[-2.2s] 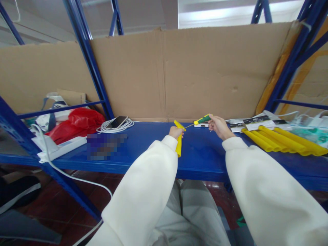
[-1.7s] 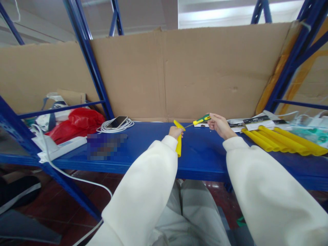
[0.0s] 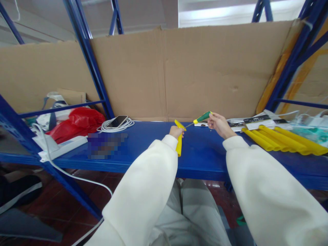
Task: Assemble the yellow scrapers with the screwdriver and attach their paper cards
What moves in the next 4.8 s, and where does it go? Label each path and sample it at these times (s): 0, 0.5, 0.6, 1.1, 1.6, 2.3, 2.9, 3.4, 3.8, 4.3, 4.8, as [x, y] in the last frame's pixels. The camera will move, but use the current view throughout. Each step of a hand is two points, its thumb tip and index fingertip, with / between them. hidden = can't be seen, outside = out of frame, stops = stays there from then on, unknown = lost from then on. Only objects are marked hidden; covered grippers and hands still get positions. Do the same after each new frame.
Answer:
right hand: [206, 112]/[209, 116] [207, 111]/[209, 115] [207, 111]/[208, 116] [207, 112]/[211, 118] [206, 113]/[209, 117] [207, 115]/[209, 118] [207, 116]/[211, 121] [207, 118]/[211, 120] [208, 118]/[208, 119] [207, 116]/[210, 121] [205, 118]/[207, 118]

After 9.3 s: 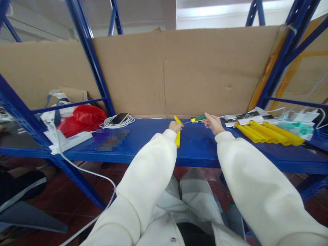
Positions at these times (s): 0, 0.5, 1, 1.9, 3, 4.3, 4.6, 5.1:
yellow plastic scraper: [179, 131] [179, 132] [179, 131] [178, 132] [179, 132] [183, 128] [184, 128] [185, 125]
green and yellow screwdriver: [197, 119] [198, 119] [198, 119] [197, 125] [197, 129] stops
left hand: [181, 126]/[182, 128] [183, 127]/[183, 128] [183, 127]/[183, 129] [180, 127]/[181, 129] [183, 127]/[183, 126] [186, 127]/[189, 120] [186, 127]/[190, 121] [187, 126]/[193, 120]
right hand: [203, 111]/[206, 117] [204, 111]/[208, 116] [205, 112]/[208, 117] [203, 121]/[202, 123] [211, 129]/[207, 126] [207, 124]/[207, 124] [195, 118]/[197, 120] [193, 121]/[195, 122]

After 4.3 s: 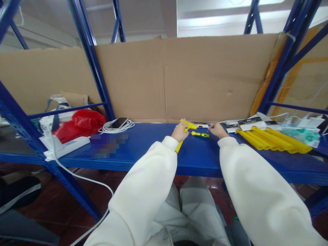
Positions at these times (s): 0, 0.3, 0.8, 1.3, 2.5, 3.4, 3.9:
right hand: [208, 129]/[209, 129] [196, 123]/[198, 125] [194, 126]/[195, 128] [192, 126]/[196, 125] [194, 127]/[193, 127] [210, 133]/[207, 131] [208, 133]/[206, 133]

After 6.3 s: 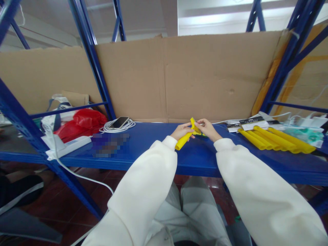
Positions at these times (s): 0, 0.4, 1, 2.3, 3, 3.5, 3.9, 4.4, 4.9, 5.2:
green and yellow screwdriver: [198, 134] [198, 134] [202, 126] [205, 119] [204, 120] stops
left hand: [195, 130]/[194, 122] [189, 128]/[187, 122] [187, 128]/[183, 123] [187, 130]/[185, 125] [188, 130]/[187, 125] [188, 129]/[187, 125] [188, 129]/[188, 125] [188, 130]/[189, 126] [188, 131]/[185, 125] [187, 131]/[185, 125]
right hand: [193, 122]/[197, 123] [200, 132]/[204, 131] [201, 122]/[206, 123] [211, 111]/[212, 116] [209, 112]/[210, 118] [209, 112]/[210, 117] [209, 112]/[211, 117] [208, 112]/[210, 118] [210, 110]/[208, 117] [209, 112]/[207, 118]

